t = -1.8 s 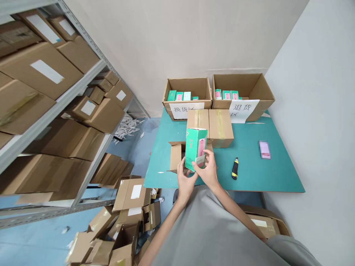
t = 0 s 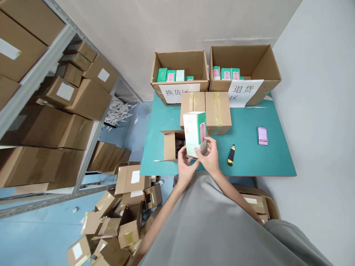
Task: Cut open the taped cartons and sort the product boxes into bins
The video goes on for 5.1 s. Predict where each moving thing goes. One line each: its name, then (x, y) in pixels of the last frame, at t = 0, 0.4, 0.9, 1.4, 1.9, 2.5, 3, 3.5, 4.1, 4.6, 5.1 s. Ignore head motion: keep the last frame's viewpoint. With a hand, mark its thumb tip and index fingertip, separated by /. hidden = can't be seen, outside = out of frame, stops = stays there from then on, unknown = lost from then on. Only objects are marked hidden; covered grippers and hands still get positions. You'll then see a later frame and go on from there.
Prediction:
green and pink product box: (195, 134) (195, 136) (192, 135) (192, 136) (198, 135) (195, 136) (189, 136) (192, 144) (196, 136) (193, 133) (205, 136)
left hand: (200, 157)/(188, 146) (195, 154)/(188, 145) (196, 158)/(186, 146) (195, 156)/(186, 147) (194, 154)/(187, 149) (192, 157)/(182, 151) (168, 142)/(169, 141) unknown
right hand: (195, 148)/(203, 138) (199, 145)/(204, 138) (196, 148)/(202, 140) (195, 148)/(201, 139) (200, 144)/(205, 137) (199, 140)/(203, 128) (196, 148)/(197, 139) (191, 159)/(194, 152) (213, 121)/(208, 122) (208, 135)/(198, 143) (219, 119)/(201, 121)

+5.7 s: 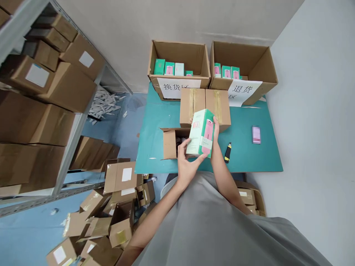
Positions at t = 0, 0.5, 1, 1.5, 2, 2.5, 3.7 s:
green and pink product box: (201, 134) (185, 122) (193, 131) (202, 122) (241, 116) (249, 107) (245, 72)
left hand: (206, 153)/(190, 140) (172, 136)/(185, 134) (183, 144)/(187, 137) (193, 137)/(193, 126) (236, 130)/(231, 123) (247, 119)/(244, 112) (244, 82)/(243, 82)
right hand: (214, 116)/(198, 118) (198, 105)/(199, 105) (195, 141)/(204, 132) (196, 137)/(205, 126) (238, 128)/(239, 120) (248, 116)/(244, 111) (248, 78)/(244, 77)

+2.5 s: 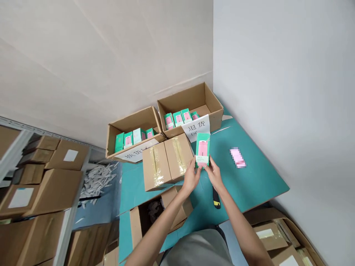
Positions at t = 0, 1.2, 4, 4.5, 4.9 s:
green and pink product box: (203, 149) (194, 113) hidden (195, 112) (195, 112)
left hand: (205, 166)/(200, 157) (194, 122)/(195, 120) unknown
right hand: (203, 162)/(204, 152) (197, 116)/(195, 114) outside (145, 265)/(149, 258) (188, 215)/(188, 210)

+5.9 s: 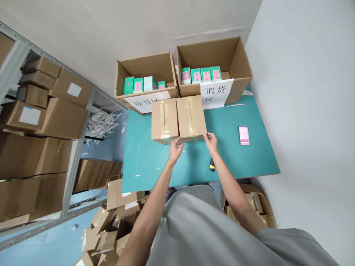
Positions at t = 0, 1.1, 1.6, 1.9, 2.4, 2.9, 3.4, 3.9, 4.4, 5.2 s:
taped cardboard carton: (191, 117) (161, 169) (164, 169) (159, 171) (154, 169) (164, 171) stops
left hand: (183, 144)/(182, 137) (139, 173)/(142, 165) (148, 187)/(152, 183) (148, 188)/(148, 184) (142, 186)/(143, 185) (144, 183)/(146, 180) stops
right hand: (204, 133)/(205, 134) (150, 194)/(154, 193) (193, 172)/(193, 168) (188, 180)/(188, 177) (184, 174)/(184, 165) (194, 162)/(195, 159) (202, 150)/(204, 145) (204, 153)/(204, 146) stops

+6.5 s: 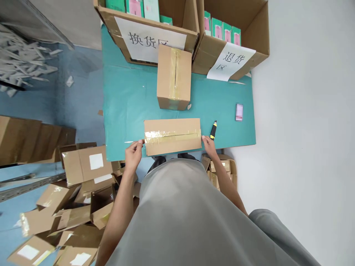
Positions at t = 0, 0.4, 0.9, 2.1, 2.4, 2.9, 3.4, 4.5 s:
left hand: (142, 141)/(146, 142) (156, 151)/(151, 148) (149, 141)/(148, 140) (143, 136)/(144, 138) (143, 135)/(145, 138) (154, 151)/(151, 145) (149, 142)/(148, 140) (141, 137)/(139, 138)
right hand: (202, 136)/(198, 139) (192, 145)/(192, 142) (197, 136)/(194, 136) (200, 131)/(199, 134) (197, 129)/(196, 132) (191, 145)/(193, 139) (196, 135)/(195, 134) (196, 133)/(194, 134)

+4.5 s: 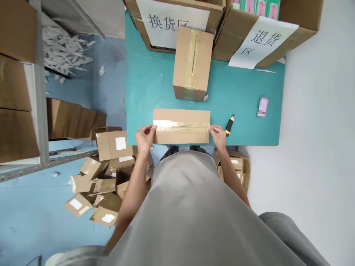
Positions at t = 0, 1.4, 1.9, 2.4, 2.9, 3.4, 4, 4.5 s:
taped cardboard carton: (181, 126) (184, 127) (163, 126) (158, 125) (181, 127) (177, 128) stops
taped cardboard carton: (192, 64) (192, 64) (192, 64) (192, 64) (192, 64) (193, 68) (235, 62) (240, 77)
left hand: (155, 125)/(154, 125) (159, 126)/(161, 129) (130, 129)/(134, 134) unknown
right hand: (209, 126)/(207, 127) (213, 126)/(211, 128) (162, 127)/(164, 131) (147, 127)/(147, 130) (208, 125)/(209, 130) (203, 88)/(203, 90) (236, 88)/(233, 89) (246, 105)/(246, 101)

